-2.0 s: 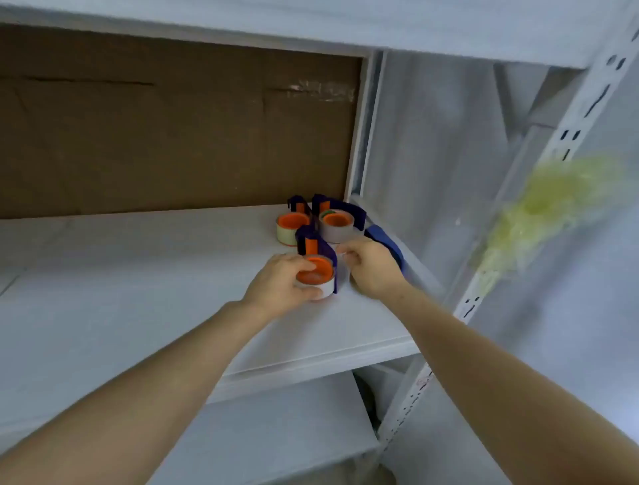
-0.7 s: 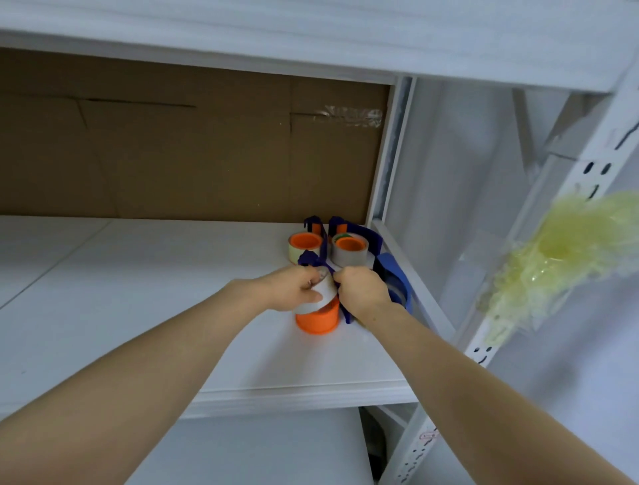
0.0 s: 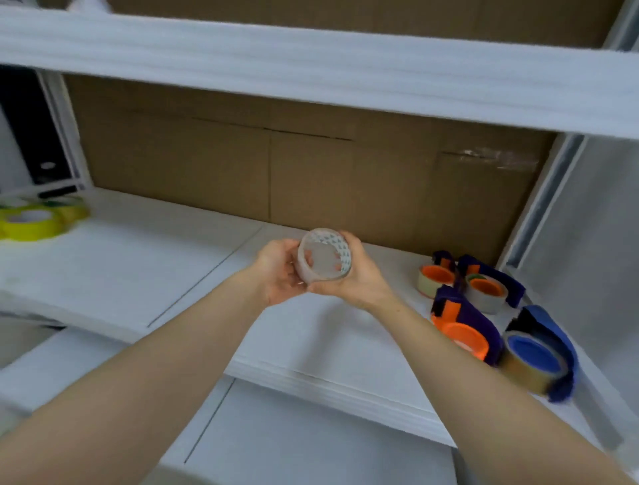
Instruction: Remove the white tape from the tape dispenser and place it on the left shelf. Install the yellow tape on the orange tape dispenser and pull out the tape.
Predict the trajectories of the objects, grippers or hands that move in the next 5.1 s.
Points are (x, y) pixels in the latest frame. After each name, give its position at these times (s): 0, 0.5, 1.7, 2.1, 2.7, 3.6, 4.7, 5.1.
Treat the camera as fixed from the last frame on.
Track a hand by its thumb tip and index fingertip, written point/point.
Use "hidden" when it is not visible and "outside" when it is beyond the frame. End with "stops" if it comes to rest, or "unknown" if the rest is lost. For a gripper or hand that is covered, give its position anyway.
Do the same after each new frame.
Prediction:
white tape roll: (324, 256) (47, 264) outside outside hidden hidden hidden hidden
yellow tape roll: hidden outside outside outside outside (215, 325) (415, 290) (417, 303)
left hand: (304, 247)/(320, 253) outside outside outside outside (253, 357)/(269, 331) (403, 280)/(416, 277) (396, 290)/(403, 292)
right hand: (309, 291)/(331, 240) (7, 287)/(75, 246) outside outside outside (277, 318)/(293, 342) (427, 276)/(416, 279) (406, 328)/(404, 308)

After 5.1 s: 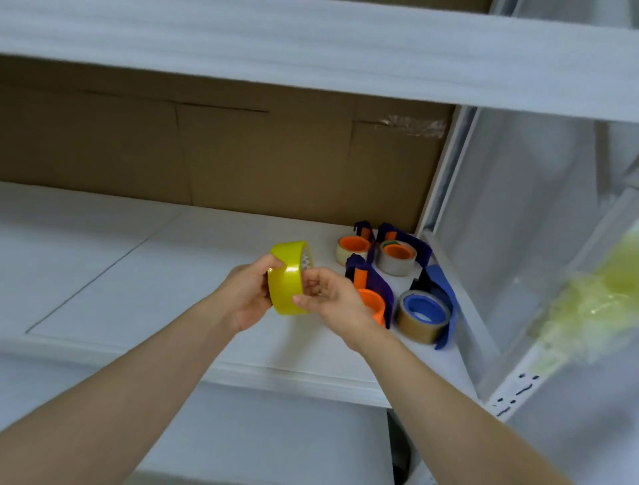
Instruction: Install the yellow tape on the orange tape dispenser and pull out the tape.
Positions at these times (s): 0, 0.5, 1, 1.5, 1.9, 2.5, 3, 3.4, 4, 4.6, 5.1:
yellow tape roll: (291, 277) (292, 281) (284, 274) (288, 280) (293, 285) (304, 286) (308, 288) (308, 287) (304, 286) (291, 306) (300, 301)
left hand: (283, 266)/(293, 267) (286, 274)/(293, 277) (280, 270)/(286, 272) (284, 279)/(294, 274) (293, 277)/(298, 276) (297, 276)/(303, 280) (300, 273)/(308, 283) (295, 281)/(300, 287) (295, 268)/(298, 282) (286, 274)/(298, 292) (316, 301)/(316, 291)
right hand: (294, 302)/(296, 282) (285, 315)/(297, 297) (277, 309)/(288, 291) (284, 293)/(289, 276) (296, 294)/(295, 285) (293, 320)/(305, 305) (290, 317)/(304, 305) (293, 316)/(307, 302) (281, 318)/(297, 310) (302, 277)/(304, 274) (321, 264)/(322, 271)

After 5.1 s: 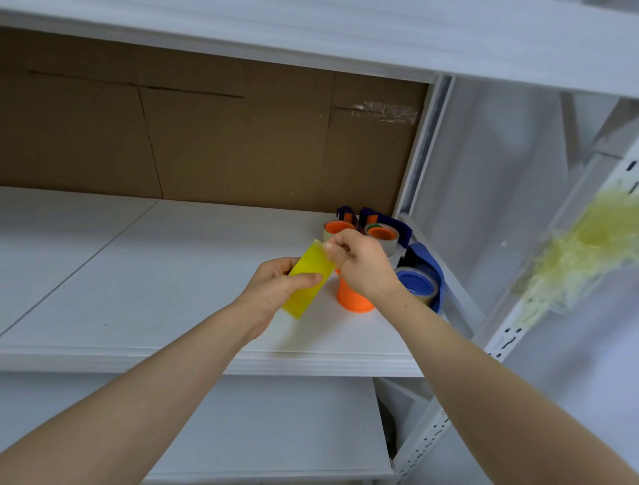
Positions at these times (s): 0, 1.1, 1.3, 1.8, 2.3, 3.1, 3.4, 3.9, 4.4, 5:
orange and navy tape dispenser: (354, 296) (354, 296) (354, 296) (354, 296) (363, 272) (318, 289) (311, 295) (329, 273) (327, 277) (319, 264)
yellow tape roll: (307, 280) (347, 302) (335, 306) (352, 319) (409, 269) (343, 280) (316, 280) (329, 290) (310, 303) (304, 285)
left hand: (324, 278)/(322, 270) (340, 276)/(335, 262) (319, 263)/(331, 266) (348, 264)/(352, 264) (392, 320)/(354, 268) (329, 328)/(321, 272) (325, 330)/(309, 275) (275, 278)/(293, 290) (256, 268)/(271, 278) (299, 266)/(311, 269)
right hand: (324, 242)/(326, 250) (334, 256)/(333, 264) (342, 238)/(341, 254) (338, 279)/(334, 269) (422, 229)/(423, 228) (332, 262)/(323, 260) (308, 273)/(298, 270) (296, 294)/(288, 281) (293, 304)/(308, 246) (293, 321)/(305, 295)

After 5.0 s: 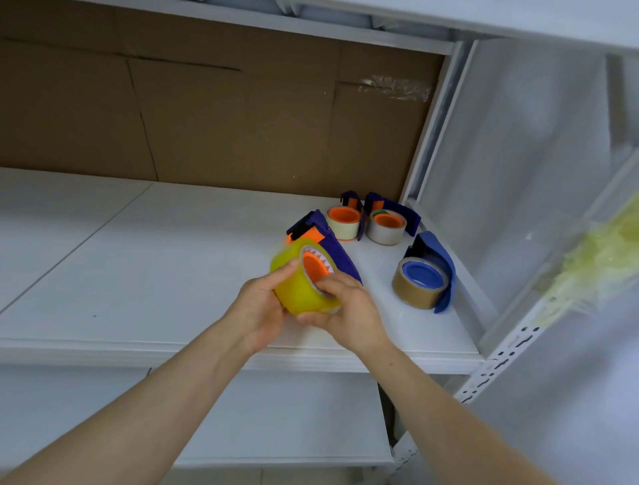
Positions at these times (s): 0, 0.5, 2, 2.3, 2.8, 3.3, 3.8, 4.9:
orange and navy tape dispenser: (321, 254) (326, 275) (340, 288) (344, 290) (349, 299) (348, 311) (341, 315) (341, 318)
yellow tape roll: (306, 277) (301, 288) (308, 305) (311, 306) (316, 306) (321, 310) (312, 314) (312, 317)
left hand: (300, 258)/(313, 260) (311, 266)/(322, 265) (320, 274)/(316, 285) (319, 276)/(318, 282) (326, 265)/(316, 278) (358, 292)/(362, 280) (347, 295)/(348, 298) (342, 293)/(346, 299)
right hand: (294, 316)/(306, 287) (340, 261)/(322, 297) (355, 243)/(356, 249) (344, 243)/(357, 257) (360, 267)/(369, 269) (358, 285)/(374, 284) (357, 282)/(374, 289) (353, 279)/(371, 290)

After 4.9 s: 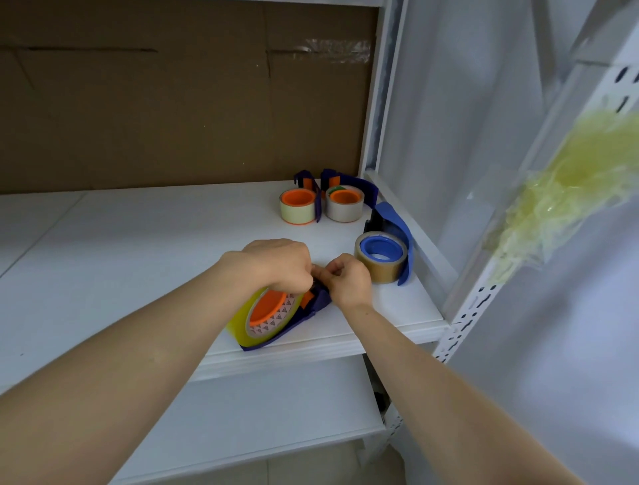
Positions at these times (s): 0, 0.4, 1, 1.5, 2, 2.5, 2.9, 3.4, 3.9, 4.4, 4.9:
orange and navy tape dispenser: (302, 307) (300, 308) (298, 273) (285, 264) (282, 266) (280, 268) (281, 265) (285, 270) (289, 267) (289, 264) (278, 266)
yellow tape roll: (266, 313) (265, 312) (264, 304) (261, 307) (256, 311) (248, 319) (251, 313) (252, 310) (256, 305) (254, 304) (248, 307)
left hand: (294, 283)/(302, 288) (305, 299)/(306, 300) (271, 261)/(279, 271) (260, 271)/(272, 283) (253, 284)/(266, 284) (262, 256)/(261, 266) (259, 278)/(264, 281) (254, 254)/(247, 275) (254, 245)/(255, 270) (235, 251)/(242, 263) (220, 260)/(234, 273)
right hand: (308, 265)/(328, 274) (314, 266)/(329, 274) (305, 223)/(320, 232) (291, 200)/(305, 215) (301, 181)/(312, 199) (291, 191)/(289, 189) (295, 183)/(293, 181) (318, 185)/(312, 185) (322, 188)/(322, 184) (322, 214)/(316, 214) (285, 256)/(280, 256)

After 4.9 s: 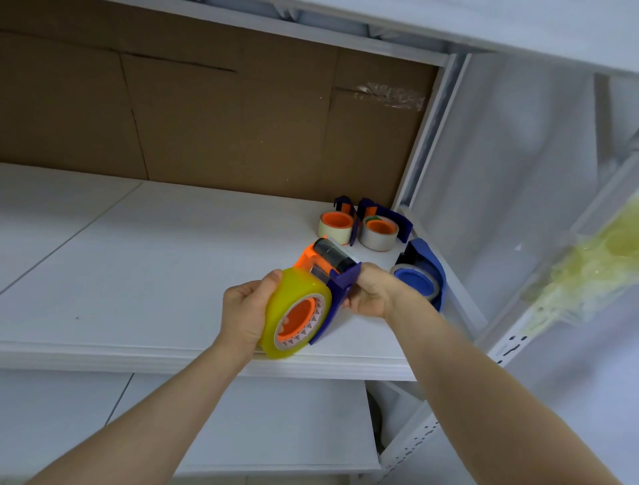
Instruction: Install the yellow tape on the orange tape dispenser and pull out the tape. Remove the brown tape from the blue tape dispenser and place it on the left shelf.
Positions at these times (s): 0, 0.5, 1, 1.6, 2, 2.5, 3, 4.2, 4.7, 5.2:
orange and navy tape dispenser: (327, 280) (330, 276) (328, 273) (299, 246) (305, 244) (319, 256) (328, 259) (330, 270) stops
yellow tape roll: (295, 313) (300, 308) (302, 305) (290, 282) (301, 279) (319, 284) (326, 286) (320, 294) stops
blue tape dispenser: (421, 272) (421, 272) (421, 272) (421, 272) (421, 272) (421, 272) (426, 276) (246, 249) (218, 249) (224, 248)
brown tape roll: (412, 286) (412, 286) (412, 286) (412, 286) (412, 286) (412, 286) (412, 291) (253, 274) (245, 269) (266, 264)
left hand: (277, 265)/(288, 279) (284, 259)/(294, 275) (284, 255)/(294, 273) (257, 250)/(275, 262) (262, 239)/(274, 262) (317, 279)/(292, 275) (327, 258)/(311, 243) (250, 259)/(257, 255) (231, 258)/(234, 251) (221, 244)/(233, 244)
right hand: (328, 272)/(321, 271) (331, 234)/(331, 237) (332, 234)/(330, 245) (289, 291)/(309, 273) (316, 269)/(332, 264) (333, 261)/(345, 263) (426, 284)/(431, 276) (279, 237)/(275, 241) (249, 253)/(248, 252) (278, 242)/(274, 245)

